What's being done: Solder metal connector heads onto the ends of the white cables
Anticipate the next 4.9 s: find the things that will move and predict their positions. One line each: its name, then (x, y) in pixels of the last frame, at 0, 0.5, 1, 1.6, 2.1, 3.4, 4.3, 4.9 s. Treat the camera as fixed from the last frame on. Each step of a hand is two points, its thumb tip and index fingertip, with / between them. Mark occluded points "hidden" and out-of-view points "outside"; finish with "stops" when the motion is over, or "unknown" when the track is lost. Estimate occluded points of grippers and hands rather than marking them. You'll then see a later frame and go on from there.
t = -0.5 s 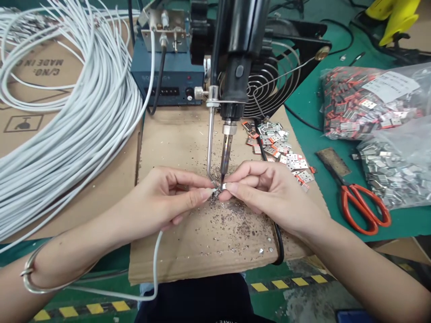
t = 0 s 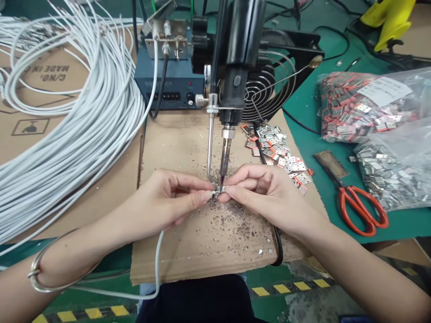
white cable: (157, 260) (158, 260) (158, 261) (158, 262) (158, 261) (159, 262) (159, 262) (146, 283)
metal connector head: (223, 189) (223, 190) (223, 190) (224, 190) (224, 190) (224, 190) (224, 190) (213, 220)
left hand: (216, 198)/(216, 207) (215, 197)/(213, 205) (216, 197)/(214, 208) (214, 199)/(214, 211) (214, 198)/(215, 209) (215, 199)/(217, 210) (215, 197)/(216, 208) (203, 231)/(200, 233)
right hand: (219, 197)/(224, 193) (217, 203)/(224, 194) (217, 204)/(224, 195) (217, 202)/(224, 194) (220, 203)/(225, 193) (220, 202)/(224, 192) (219, 204)/(225, 194) (271, 199)/(256, 179)

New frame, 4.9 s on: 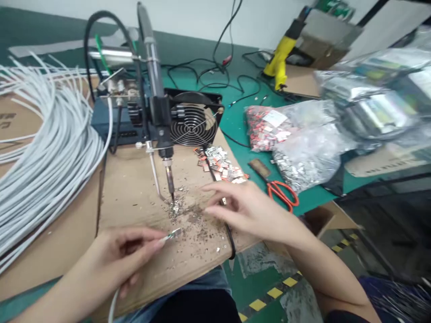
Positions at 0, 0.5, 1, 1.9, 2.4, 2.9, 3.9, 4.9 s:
white cable: (113, 305) outside outside outside outside (118, 289) (122, 277) (122, 274)
metal connector head: (176, 231) (144, 261) (129, 261) (126, 263) (169, 243) (179, 208) (179, 204) (180, 203)
brown cleaning pad: (260, 168) (262, 156) (191, 200) (186, 205) (254, 166) stops
left hand: (166, 242)/(167, 247) (131, 279)/(137, 278) (117, 281)/(122, 277) (110, 282)/(120, 278) (153, 261)/(163, 262) (174, 214)/(177, 221) (171, 212)/(173, 217) (174, 212)/(175, 218)
right hand: (211, 202)/(206, 190) (252, 160)/(254, 157) (183, 200)/(202, 206) (187, 214)/(186, 212) (237, 185)/(238, 179) (177, 220)/(182, 210) (177, 207)/(181, 205) (177, 208)/(182, 205)

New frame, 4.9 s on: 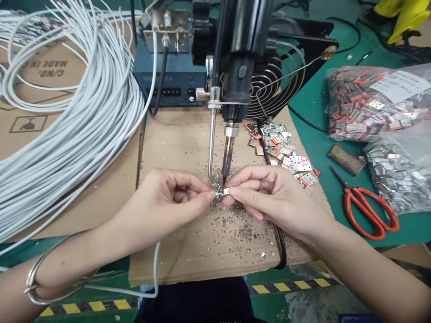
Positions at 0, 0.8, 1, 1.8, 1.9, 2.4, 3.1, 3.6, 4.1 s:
right hand: (223, 196)/(227, 193) (223, 209)/(227, 196) (222, 207)/(226, 195) (219, 211)/(226, 196) (219, 209)/(226, 195) (220, 207)/(227, 195) (221, 205)/(227, 193) (222, 202)/(226, 193) (223, 210)/(227, 199)

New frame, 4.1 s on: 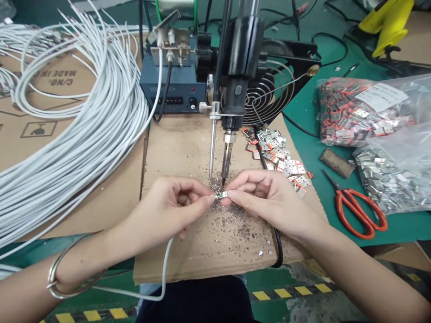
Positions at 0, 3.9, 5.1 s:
left hand: (218, 201)/(217, 207) (46, 214)/(43, 223) unknown

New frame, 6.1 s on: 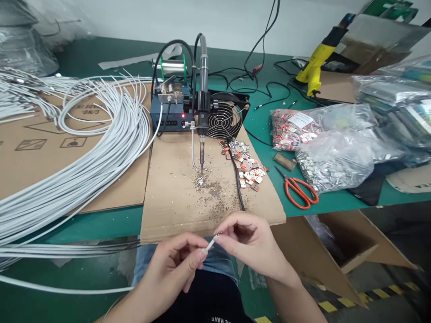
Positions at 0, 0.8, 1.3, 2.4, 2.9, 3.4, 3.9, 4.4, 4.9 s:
orange-handled scissors: (296, 188) (296, 188) (296, 188) (296, 188) (296, 188) (296, 188) (296, 188) (294, 188) (253, 258)
white cable: (77, 291) (71, 292) (67, 299) (71, 285) (64, 308) (74, 305) (79, 296) (77, 286) (81, 285)
left hand: (207, 252)/(211, 257) (203, 245)/(200, 256) (201, 252)/(207, 256) (206, 253)/(206, 265) (208, 253)/(206, 257) (210, 249)/(211, 256) (206, 245)/(199, 254) (201, 236)/(202, 238) (202, 238)/(204, 239)
right hand: (211, 239)/(212, 240) (224, 216)/(232, 225) (200, 245)/(204, 248) (204, 247)/(200, 255) (208, 248)/(206, 243) (211, 246)/(217, 250) (252, 208)/(257, 216) (296, 199)/(307, 202) (268, 292)/(250, 243)

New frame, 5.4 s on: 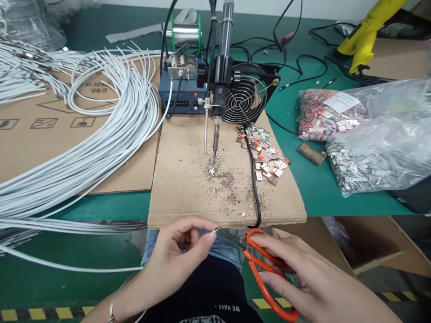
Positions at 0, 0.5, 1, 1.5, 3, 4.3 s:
orange-handled scissors: (259, 260) (307, 202) (333, 185) stops
white cable: (88, 269) (90, 269) (92, 274) (90, 279) (147, 238) (152, 218)
metal connector head: hidden hidden hidden hidden (272, 153) (216, 167)
left hand: (213, 235)/(216, 233) (214, 233)/(218, 233) (224, 240)/(222, 241) (226, 245)/(220, 250) (203, 194)/(200, 200) (211, 167)/(209, 173)
right hand: (263, 277)/(243, 250) (303, 216)/(297, 199) (266, 221)/(263, 214) (223, 242)/(229, 250) (273, 151)/(272, 152) (213, 172)/(219, 169)

